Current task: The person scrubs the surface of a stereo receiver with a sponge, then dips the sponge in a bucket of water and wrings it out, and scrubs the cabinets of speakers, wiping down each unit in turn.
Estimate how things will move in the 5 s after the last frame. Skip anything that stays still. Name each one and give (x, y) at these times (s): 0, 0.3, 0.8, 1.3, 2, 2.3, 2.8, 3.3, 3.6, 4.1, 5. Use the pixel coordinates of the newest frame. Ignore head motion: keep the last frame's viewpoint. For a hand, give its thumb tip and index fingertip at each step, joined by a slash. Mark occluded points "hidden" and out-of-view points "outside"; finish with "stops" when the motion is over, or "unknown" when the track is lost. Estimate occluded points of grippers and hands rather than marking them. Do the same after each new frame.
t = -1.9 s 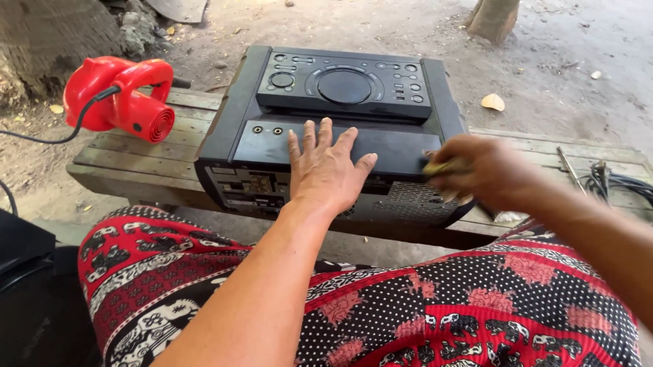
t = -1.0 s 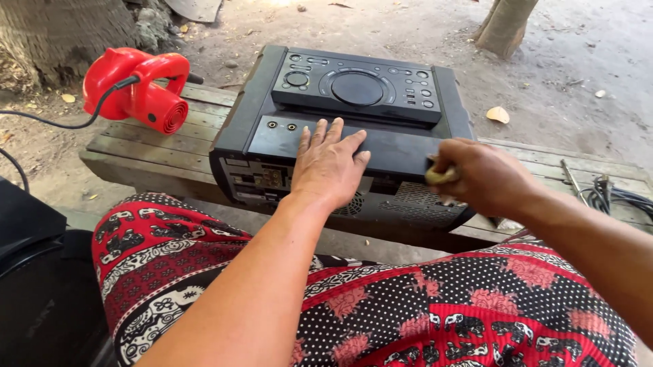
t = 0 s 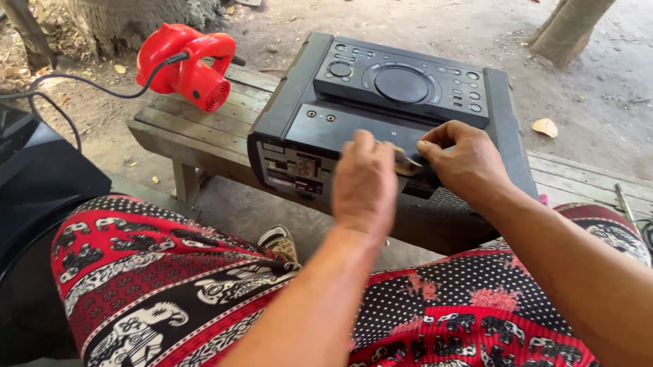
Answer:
worn yellow sponge: (402, 161) (293, 131) (350, 156) (300, 119) (307, 98) (296, 111) (308, 101) (286, 113) (350, 122) (373, 126) (391, 110)
left hand: (387, 156)/(389, 155) (280, 139)/(278, 128) (363, 174)/(360, 169) (289, 127)/(282, 127) (293, 100)/(287, 98) (279, 123)/(273, 123) (295, 120)/(293, 121) (284, 128)/(281, 130) (342, 141)/(338, 139) (361, 139)/(357, 135) (384, 108)/(385, 126)
right hand: (424, 147)/(430, 147) (425, 145)/(431, 145) (428, 143)/(435, 144) (422, 148)/(430, 147) (420, 149)/(429, 147) (417, 147)/(426, 145) (416, 153)/(426, 148) (415, 153)/(426, 146) (414, 153)/(426, 146) (412, 150)/(423, 146) (400, 116)/(392, 113)

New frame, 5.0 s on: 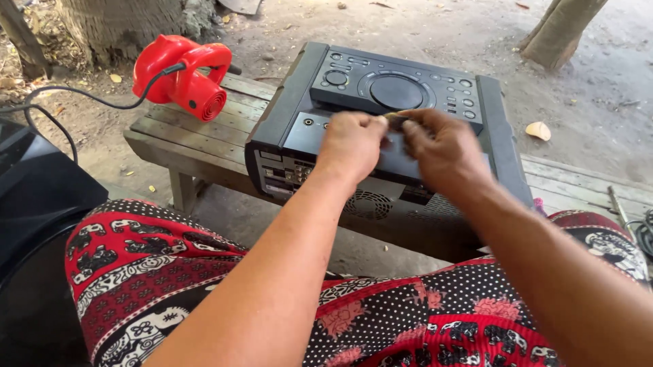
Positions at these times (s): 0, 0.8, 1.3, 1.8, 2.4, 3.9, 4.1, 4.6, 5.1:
worn yellow sponge: (392, 121) hidden hidden (367, 127) (386, 155) (309, 123) (347, 129) (414, 138) (546, 206)
left hand: (385, 119)/(386, 137) (364, 146)/(347, 122) (364, 147)/(349, 122) (332, 140)/(329, 125) (330, 139)/(330, 128) (320, 118)/(307, 111) (340, 114)/(341, 126) (425, 133)/(424, 141) (547, 198)/(545, 212)
right hand: (401, 127)/(393, 125) (349, 113)/(357, 105) (363, 117)/(365, 113) (363, 149)/(361, 136) (381, 178)/(382, 162) (415, 140)/(407, 144) (398, 134)/(391, 131) (423, 147)/(423, 147) (537, 211)/(534, 216)

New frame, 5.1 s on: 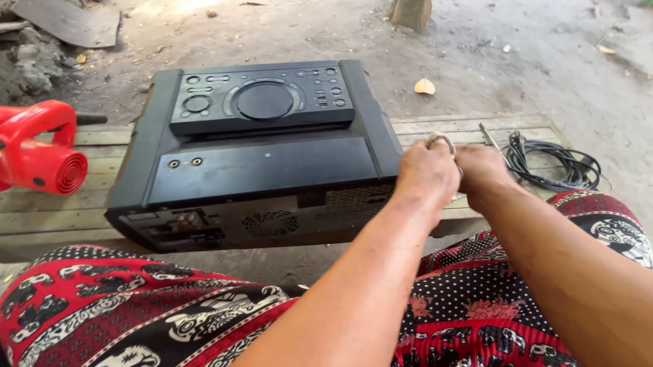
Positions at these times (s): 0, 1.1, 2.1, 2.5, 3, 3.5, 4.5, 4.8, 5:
black stereo receiver: (260, 153) (260, 153) (260, 153) (260, 153) (260, 153) (288, 130) (296, 127) (297, 129) (303, 127)
worn yellow sponge: (441, 146) (338, 121) (118, 172) (168, 186) (139, 190) stops
small purple and yellow brush: hidden (351, 108) (118, 144) (156, 170) stops
left hand: (441, 139)/(445, 151) (364, 115)/(350, 117) (66, 155)/(101, 161) (126, 164)/(155, 177) (136, 187)/(164, 199) (154, 187)/(184, 185) (163, 117)/(185, 153) (174, 126)/(194, 155) (181, 120)/(202, 150)
right hand: (442, 151)/(442, 156) (365, 118)/(351, 119) (118, 173)/(131, 177) (172, 127)/(171, 128) (349, 93)/(345, 94) (388, 108)/(404, 118) (409, 125)/(391, 142) (414, 129)/(396, 141) (436, 126)/(413, 141)

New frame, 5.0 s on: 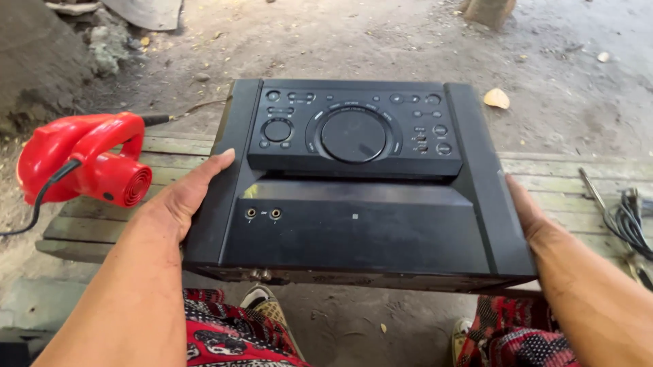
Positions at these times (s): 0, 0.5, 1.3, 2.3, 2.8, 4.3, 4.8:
black stereo receiver: (355, 189) (482, 191) outside outside outside hidden hidden
left hand: (229, 153)/(247, 178) (347, 140)/(350, 166) (493, 155)/(470, 175) (491, 178)/(445, 176) (484, 212)/(469, 207) (28, 306)/(80, 258) outside
right hand: (503, 169)/(472, 179) (648, 188)/(600, 197) outside (613, 184)/(652, 164) (537, 195)/(556, 171) (167, 214)/(150, 233) outside

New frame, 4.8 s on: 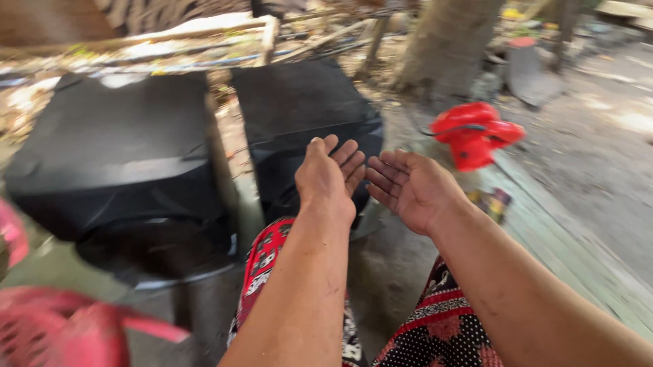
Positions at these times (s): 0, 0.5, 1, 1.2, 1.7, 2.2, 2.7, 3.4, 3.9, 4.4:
black speaker cabinet: (122, 168) (122, 168) (144, 144) (134, 113) (112, 83) (88, 79) (77, 32) outside outside outside
left hand: (316, 141)/(335, 137) (203, 164)/(213, 159) (123, 185)/(150, 184) (114, 184)/(150, 192) (134, 188)/(165, 211) (88, 203)/(156, 235) (68, 191)/(143, 211) (43, 187)/(136, 195) (99, 88)/(43, 151) outside/(68, 149)
right hand: (397, 152)/(383, 156) (301, 134)/(290, 141) (212, 110)/(209, 117) (184, 86)/(189, 92) (160, 82)/(170, 75) (151, 83)/(175, 88) (155, 55)/(182, 68) (137, 14)/(173, 32) outside outside

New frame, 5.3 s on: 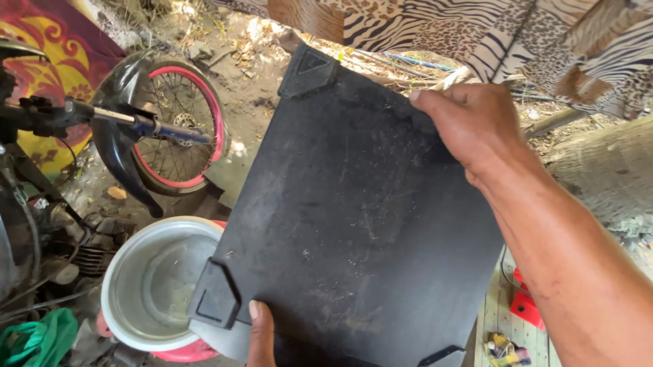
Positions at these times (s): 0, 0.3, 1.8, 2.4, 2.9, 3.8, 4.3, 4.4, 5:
black speaker cabinet: (352, 224) (359, 244) outside outside outside outside outside stops
left hand: (202, 255)/(240, 245) (182, 275)/(220, 256) outside outside outside outside outside outside (480, 357)/(475, 358)
right hand: (415, 96)/(434, 124) (440, 109)/(470, 144) outside outside outside outside outside outside (509, 355)/(485, 347)

